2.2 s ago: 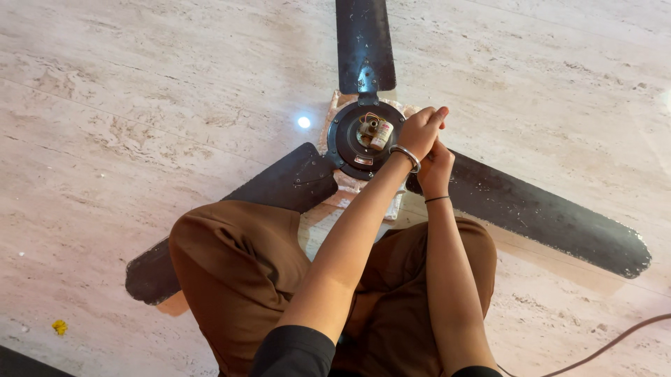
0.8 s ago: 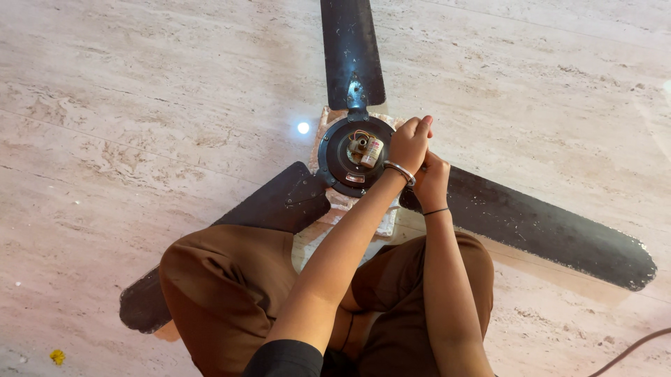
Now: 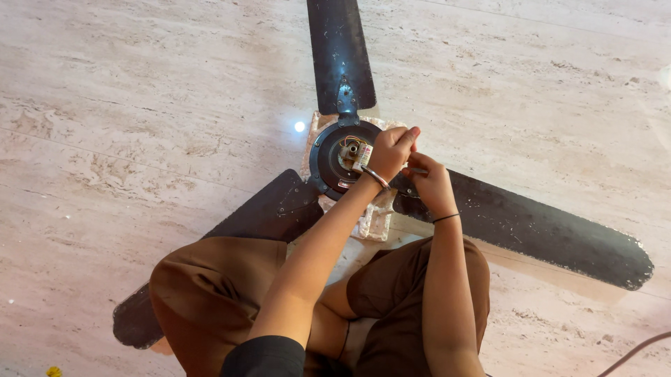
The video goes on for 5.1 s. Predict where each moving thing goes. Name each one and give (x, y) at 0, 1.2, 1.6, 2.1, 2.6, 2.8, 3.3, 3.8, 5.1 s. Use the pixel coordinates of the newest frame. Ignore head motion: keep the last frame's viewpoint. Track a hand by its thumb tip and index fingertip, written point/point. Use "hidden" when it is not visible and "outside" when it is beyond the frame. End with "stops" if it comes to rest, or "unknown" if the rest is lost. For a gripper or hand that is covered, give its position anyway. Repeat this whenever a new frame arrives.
black three-blade ceiling fan: (351, 158) (351, 158) (361, 159) (365, 142) (368, 135) (362, 137) (355, 137) stops
white foam packing block: (351, 176) (351, 176) (359, 182) (359, 162) (366, 155) (364, 151) (358, 152) stops
black-handled screwdriver: (410, 157) (375, 196) (354, 219) (355, 194) (359, 187) (355, 185) (349, 210) (339, 273) (350, 220)
left hand: (417, 129)/(411, 152) (370, 211)/(370, 187) (296, 216)/(289, 191) (301, 181)/(294, 162) (302, 196)/(298, 161) (322, 226)/(310, 205) (325, 255)/(314, 249) (336, 290)/(329, 295) (292, 258)/(297, 257)
right hand: (407, 173)/(406, 156) (384, 197)/(380, 189) (363, 237)/(353, 203) (371, 210)/(355, 186) (376, 204)/(361, 178) (372, 201)/(360, 179) (359, 215)/(357, 208) (349, 275)/(352, 270) (339, 227)/(348, 221)

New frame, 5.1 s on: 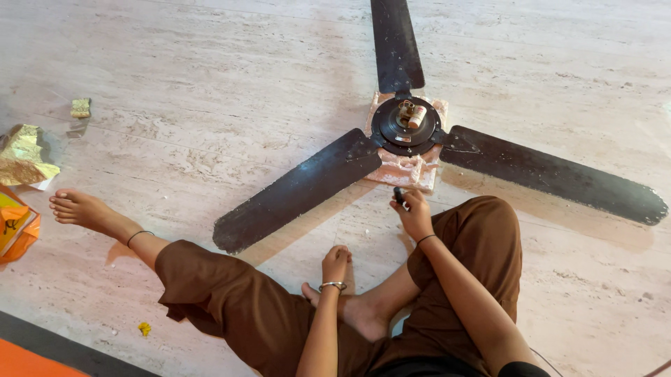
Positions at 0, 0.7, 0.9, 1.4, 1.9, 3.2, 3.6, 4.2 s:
black-handled screwdriver: (401, 198) (397, 118) (391, 121) (387, 123) (386, 125) (384, 126) (384, 129) (372, 147)
left hand: (345, 246)/(349, 248) (362, 223)/(362, 217) (370, 168)/(373, 159) (382, 118)/(388, 105) (382, 118)/(388, 105) (379, 121)/(385, 103) (377, 123)/(387, 105) (372, 137)/(364, 143)
right hand: (391, 205)/(398, 199) (391, 128)/(401, 105) (387, 129)/(394, 104) (388, 128)/(387, 109) (388, 129)/(386, 113) (386, 130)/(386, 108) (388, 130)/(383, 110) (427, 109)/(428, 103)

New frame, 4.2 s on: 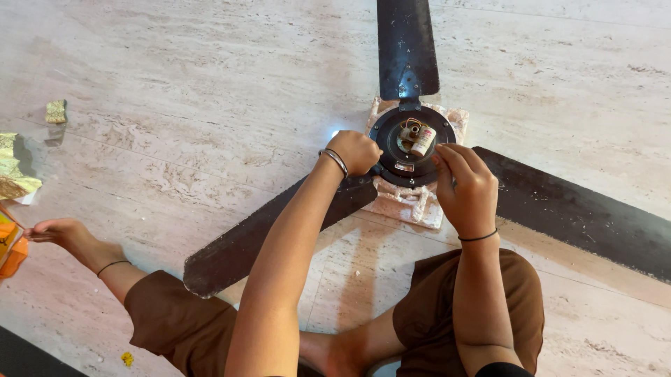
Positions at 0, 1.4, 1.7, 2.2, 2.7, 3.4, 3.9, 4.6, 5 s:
left hand: (375, 154)/(366, 160) (401, 145)/(399, 148) (405, 138)/(403, 138) (400, 136)/(395, 139) (405, 147)/(405, 139) (402, 144)/(397, 151) (401, 151)/(395, 146) (401, 150)/(394, 146) (401, 153)/(402, 143)
right hand: (436, 155)/(438, 147) (410, 154)/(405, 145) (412, 160)/(408, 150) (396, 163)/(401, 158) (404, 155)/(403, 155) (394, 162)/(400, 157) (401, 159)/(400, 157) stops

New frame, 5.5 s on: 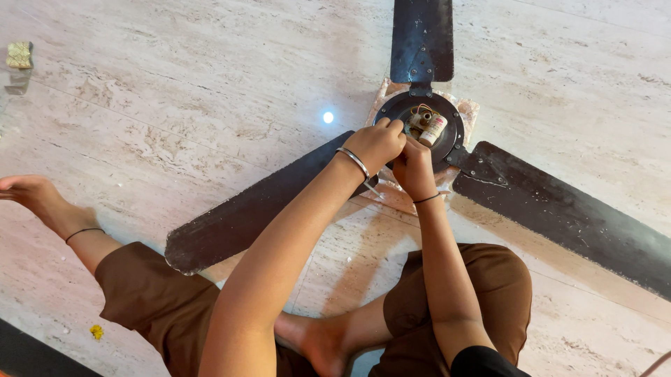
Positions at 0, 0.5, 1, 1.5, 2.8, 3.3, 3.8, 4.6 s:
black-handled screwdriver: hidden hidden (358, 246) (415, 145) (409, 122) (407, 127) stops
left hand: (390, 145)/(392, 142) (355, 282)/(347, 258) (347, 233)/(351, 233) (376, 164)/(383, 170) (374, 195)/(375, 191) (377, 200)/(379, 198) (380, 195)/(381, 186) (373, 163)/(359, 140)
right hand: (397, 150)/(394, 148) (396, 140)/(394, 133) (366, 259)/(352, 225) (428, 148)/(424, 127) (412, 125)/(416, 105) (403, 128)/(411, 115) (402, 130)/(405, 117) (410, 129)/(409, 115)

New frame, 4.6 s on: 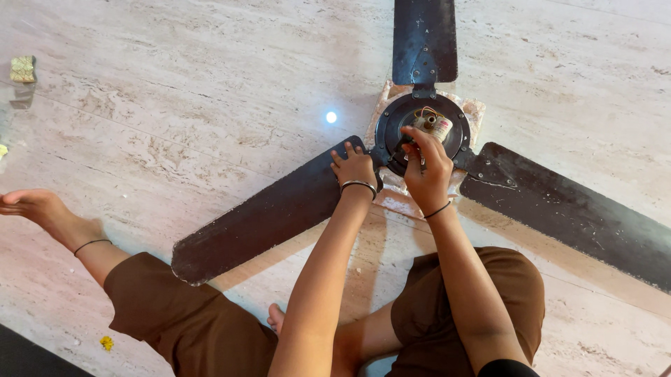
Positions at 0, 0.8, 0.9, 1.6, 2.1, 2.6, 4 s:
left hand: (372, 174)/(359, 150) (367, 170)/(366, 154) (369, 174)/(367, 157) (369, 172)/(369, 160) (365, 170)/(367, 161) (374, 170)/(370, 160) (379, 165)/(368, 153)

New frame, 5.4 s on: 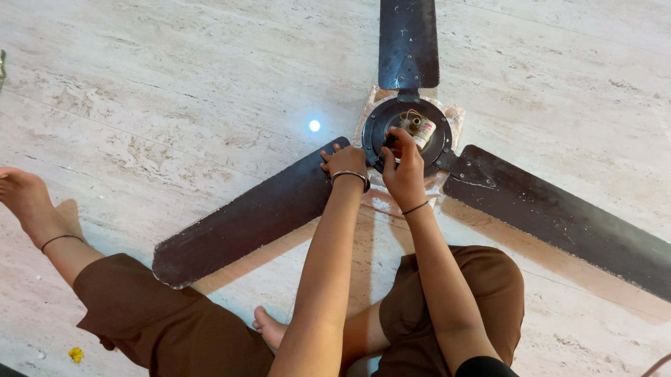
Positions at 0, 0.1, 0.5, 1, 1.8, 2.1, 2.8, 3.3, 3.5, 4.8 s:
right hand: (385, 150)/(395, 130) (387, 150)/(397, 128) (393, 146)/(405, 124) (391, 148)/(400, 129) (392, 152)/(393, 125) (393, 147)/(402, 122) (387, 149)/(398, 120) (396, 143)/(404, 125) (395, 144)/(400, 125) (394, 136)/(405, 113)

